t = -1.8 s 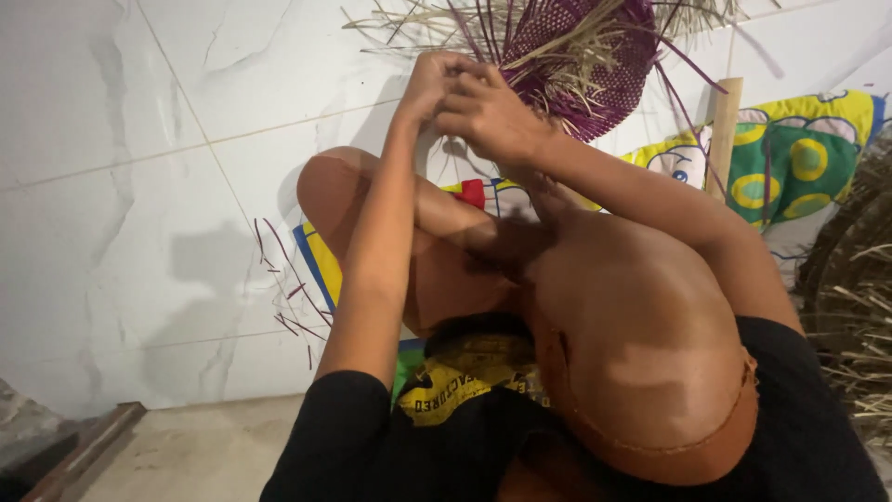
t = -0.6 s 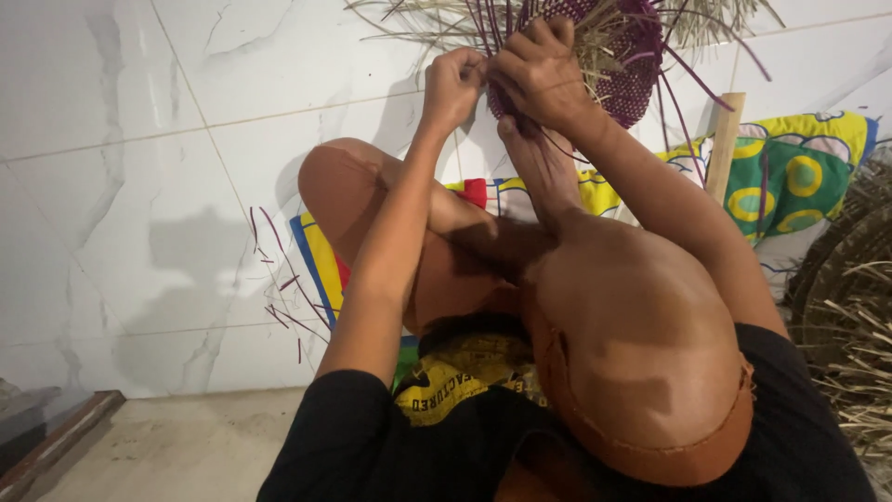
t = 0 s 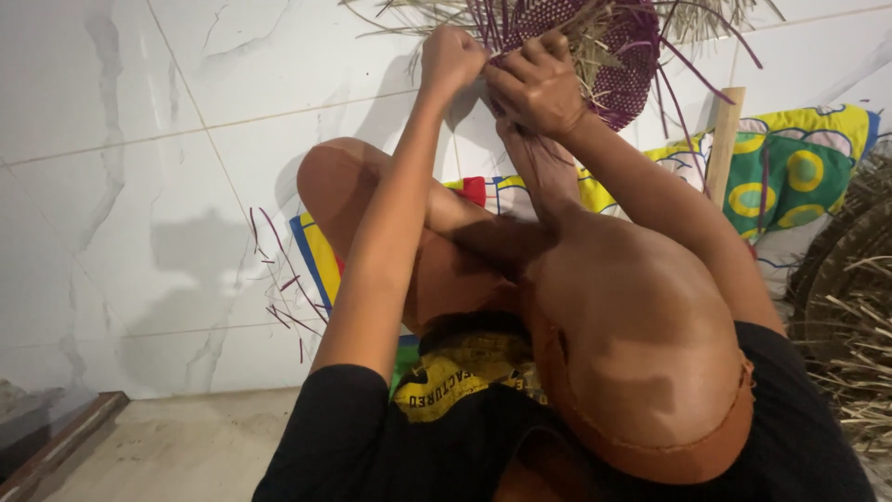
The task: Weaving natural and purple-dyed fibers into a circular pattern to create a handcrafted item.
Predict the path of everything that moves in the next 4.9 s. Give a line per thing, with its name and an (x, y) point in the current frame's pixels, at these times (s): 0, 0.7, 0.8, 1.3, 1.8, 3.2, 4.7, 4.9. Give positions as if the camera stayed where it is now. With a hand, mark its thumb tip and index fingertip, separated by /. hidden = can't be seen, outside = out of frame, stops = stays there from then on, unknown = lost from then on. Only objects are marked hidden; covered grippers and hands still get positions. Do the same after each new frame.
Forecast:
left hand: (477, 59)/(479, 65) (490, 59)/(490, 62) (490, 58)/(491, 59) (488, 62)/(494, 57) (491, 59)/(494, 58) (487, 57)/(493, 53) (498, 53)/(498, 52) (498, 57)/(499, 50)
right hand: (496, 80)/(493, 69) (523, 36)/(531, 36) (551, 21)/(557, 22) (491, 37)/(508, 38) (511, 46)/(521, 50) (507, 67)/(502, 59) (513, 63)/(514, 59) (509, 52)/(509, 45)

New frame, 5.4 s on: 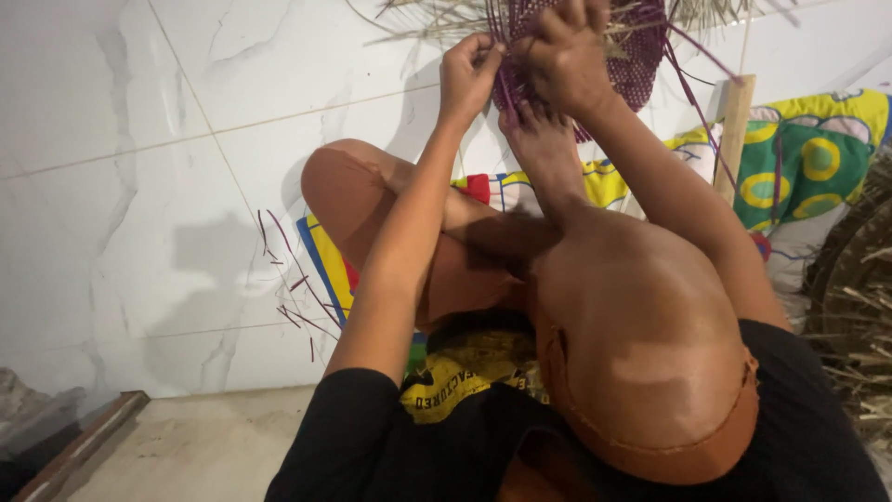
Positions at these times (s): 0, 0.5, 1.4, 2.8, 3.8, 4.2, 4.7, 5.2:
left hand: (501, 51)/(502, 51) (508, 60)/(498, 46) (488, 66)/(487, 67) (477, 50)/(479, 60) (485, 55)/(487, 59) stops
right hand: (516, 55)/(518, 53) (520, 49)/(515, 43) (498, 44)/(499, 38) (493, 74)/(496, 62) unknown

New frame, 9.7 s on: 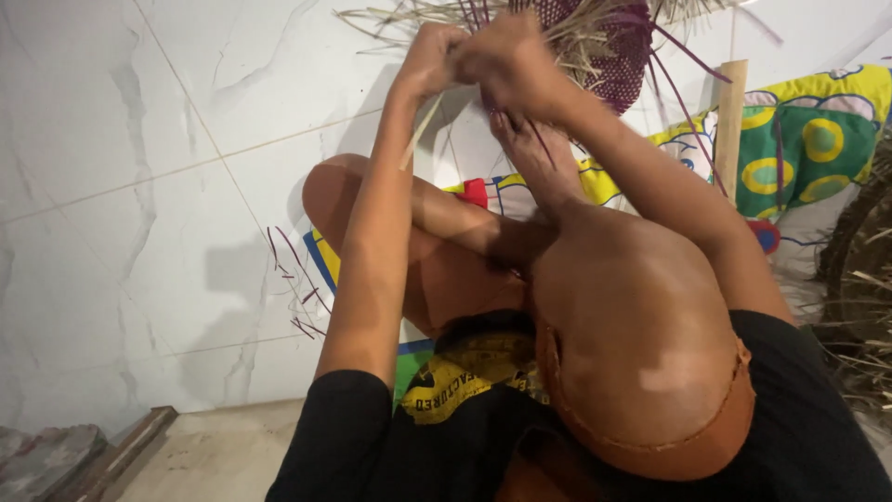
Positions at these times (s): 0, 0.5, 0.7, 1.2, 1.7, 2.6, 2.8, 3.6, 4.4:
left hand: (477, 63)/(478, 61) (478, 55)/(481, 52) (470, 57)/(479, 42) (474, 55)/(477, 55) (467, 37)/(465, 44) (478, 50)/(481, 47) stops
right hand: (481, 69)/(461, 61) (489, 27)/(492, 24) (481, 37)/(495, 31) (487, 46)/(493, 41) (486, 62)/(489, 53) (557, 22)/(560, 22) outside/(561, 3) (501, 38)/(512, 42) (510, 51)/(513, 43)

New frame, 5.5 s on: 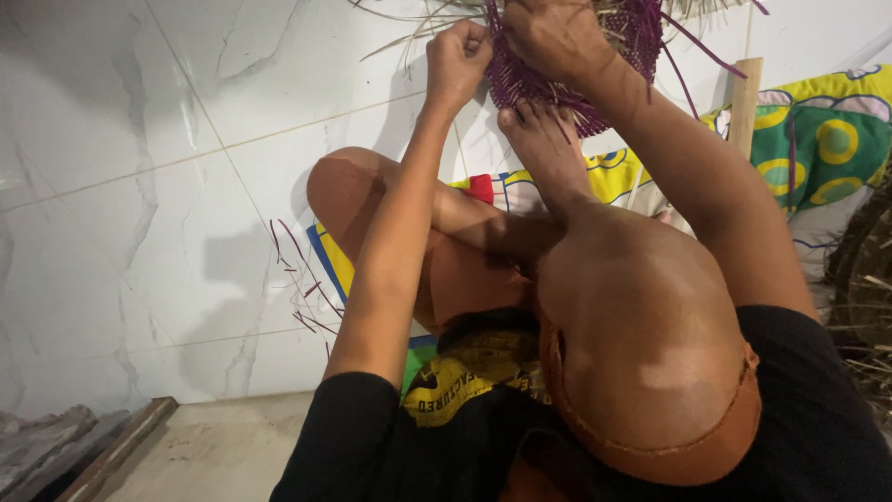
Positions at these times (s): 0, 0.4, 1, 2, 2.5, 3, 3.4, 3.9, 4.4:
left hand: (487, 45)/(489, 44) (487, 40)/(489, 38) (487, 38)/(488, 35) (488, 36)/(492, 33) (485, 40)/(488, 29) (492, 39)/(494, 26) (496, 37)/(498, 32) (499, 38)/(500, 35) (506, 38)/(508, 34)
right hand: (515, 27)/(523, 23) (515, 23)/(520, 20) outside/(522, 3) (509, 49)/(505, 38) (499, 35)/(506, 24) (502, 15)/(519, 7) (513, 40)/(509, 40) (505, 23)/(520, 15) (529, 78)/(526, 67)

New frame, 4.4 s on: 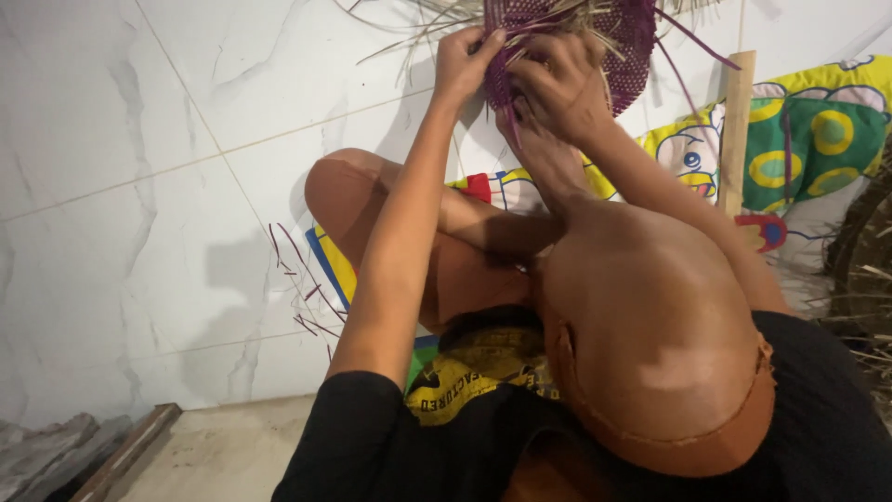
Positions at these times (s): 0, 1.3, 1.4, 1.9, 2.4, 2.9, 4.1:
purple and natural fiber woven piece: (570, 33) (555, 22) (552, 25) (553, 30) (569, 23) stops
left hand: (498, 40)/(500, 37) (483, 48)/(481, 38) (481, 52)/(476, 37) (485, 49)/(471, 46) (488, 43)/(487, 52) (474, 54)/(478, 52) (471, 50)/(474, 47)
right hand: (521, 80)/(519, 69) (498, 36)/(485, 13) (488, 45)/(486, 34) (493, 43)/(487, 34) (430, 132)/(415, 133) (476, 55)/(468, 56) (482, 44)/(488, 36)

